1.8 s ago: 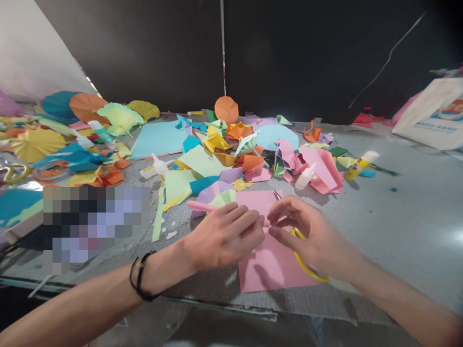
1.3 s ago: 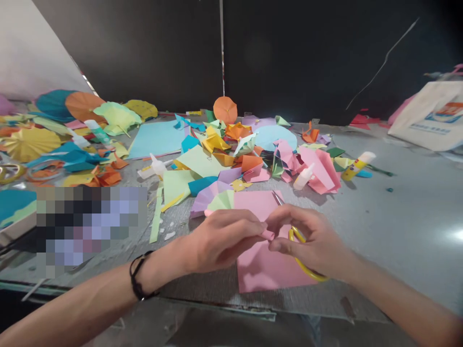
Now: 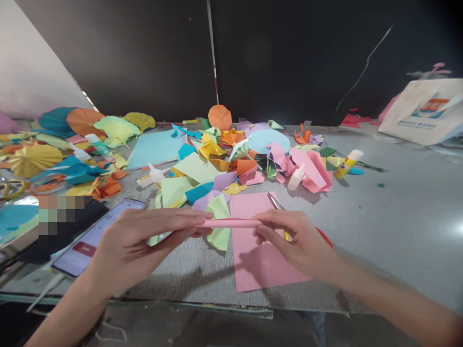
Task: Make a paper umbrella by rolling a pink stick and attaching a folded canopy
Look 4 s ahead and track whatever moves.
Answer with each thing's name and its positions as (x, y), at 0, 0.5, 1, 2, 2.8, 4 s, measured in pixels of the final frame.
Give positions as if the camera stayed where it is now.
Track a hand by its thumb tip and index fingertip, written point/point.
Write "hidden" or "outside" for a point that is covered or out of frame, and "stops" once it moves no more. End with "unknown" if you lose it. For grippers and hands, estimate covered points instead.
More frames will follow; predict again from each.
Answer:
rolled pink paper stick: (230, 223) (222, 228) (219, 233) (239, 235) (234, 227) (234, 236)
left hand: (192, 232)/(211, 220) (189, 234)/(204, 225) (252, 242)/(252, 245) (251, 243)/(267, 242) (239, 238)/(260, 229) (246, 240)/(262, 244)
right hand: (256, 226)/(248, 233) (265, 233)/(245, 225) (268, 241)/(239, 235) (274, 242)/(275, 235) (282, 238)/(268, 239) (272, 241)/(265, 226)

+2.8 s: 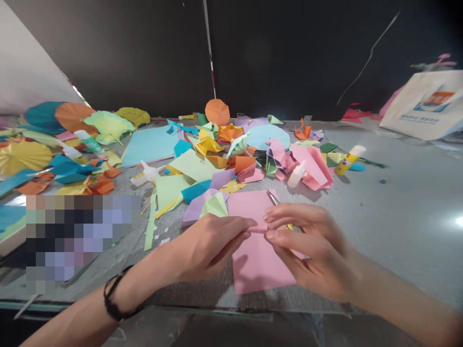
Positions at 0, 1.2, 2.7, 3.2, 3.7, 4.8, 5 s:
rolled pink paper stick: (231, 229) (232, 239) (232, 276) (228, 257) (230, 249) (236, 249) (236, 249)
left hand: (238, 239)/(260, 230) (244, 243)/(261, 246) (261, 278)/(227, 301) (256, 261)/(250, 281) (251, 249)/(255, 254) (248, 261)/(274, 258) (247, 262)/(273, 257)
right hand: (282, 240)/(268, 244) (272, 243)/(264, 230) unknown

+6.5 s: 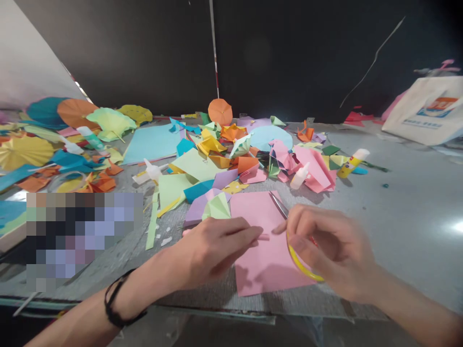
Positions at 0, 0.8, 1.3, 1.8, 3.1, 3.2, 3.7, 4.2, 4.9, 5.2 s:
rolled pink paper stick: (227, 234) (223, 238) (231, 215) (248, 228) (220, 245) (222, 247) (239, 227) (240, 233) (237, 245) (234, 252)
left hand: (249, 243)/(265, 239) (261, 240)/(254, 258) (239, 185)/(232, 200) (248, 189)/(245, 200) unknown
right hand: (288, 238)/(306, 259) (256, 236)/(256, 241) (256, 256)/(257, 245) (261, 276)/(258, 273) (271, 247)/(258, 249) (272, 247)/(257, 244) (284, 231)/(295, 217) (286, 241)/(290, 242) (281, 272)/(274, 279) (278, 282)/(267, 287)

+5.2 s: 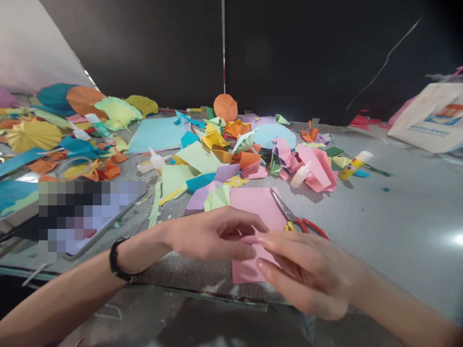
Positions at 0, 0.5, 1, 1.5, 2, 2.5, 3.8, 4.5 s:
rolled pink paper stick: (231, 239) (233, 231) (235, 238) (235, 232) (236, 230) (233, 231) (231, 233) (229, 224)
left hand: (263, 255)/(268, 254) (260, 236)/(256, 241) (270, 243)/(267, 248) (253, 238)/(262, 242) (249, 237)/(265, 241) (257, 240)/(261, 245) (251, 240)/(260, 252) (247, 233)/(258, 243)
right hand: (272, 268)/(261, 272) (281, 236)/(269, 242) (287, 243)/(270, 251) (297, 249)/(305, 261) (286, 240)/(286, 248) (285, 243)/(269, 248) (271, 244)/(273, 243) (270, 273)/(292, 297)

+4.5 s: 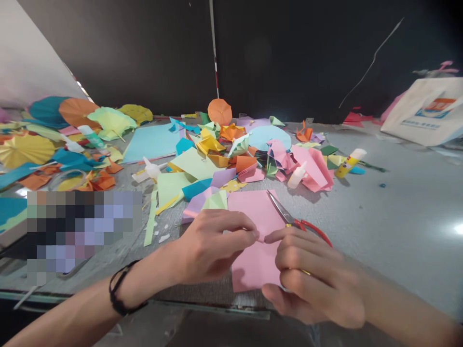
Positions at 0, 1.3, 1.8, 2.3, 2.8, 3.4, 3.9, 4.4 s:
rolled pink paper stick: (226, 232) (220, 231) (223, 236) (225, 241) (227, 246) (230, 228) (239, 231) (241, 234)
left hand: (244, 240)/(256, 250) (252, 250)/(263, 256) (254, 247)/(260, 248) (258, 252)/(266, 255) (258, 259)/(260, 262) (242, 204)/(242, 214) (248, 218)/(249, 223) (250, 222)/(252, 229)
right hand: (268, 280)/(291, 304) (296, 275)/(283, 297) (292, 272)/(283, 303) (299, 282)/(282, 306) (285, 273)/(285, 304) (259, 252)/(253, 230) (263, 250)/(255, 232) (266, 249)/(256, 233)

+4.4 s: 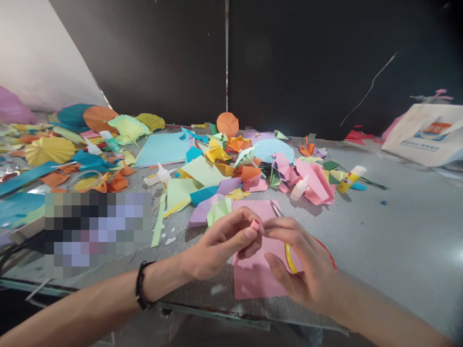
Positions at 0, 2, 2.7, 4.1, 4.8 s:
rolled pink paper stick: (247, 238) (241, 236) (236, 238) (231, 229) (235, 230)
left hand: (256, 228)/(258, 234) (257, 258)/(270, 261) (256, 254)/(269, 257) (245, 204)/(235, 215) (228, 194)/(221, 202)
right hand: (270, 256)/(262, 239) (286, 279)/(286, 306) (293, 263)/(280, 276) (260, 262)/(253, 235) (247, 260)/(242, 273)

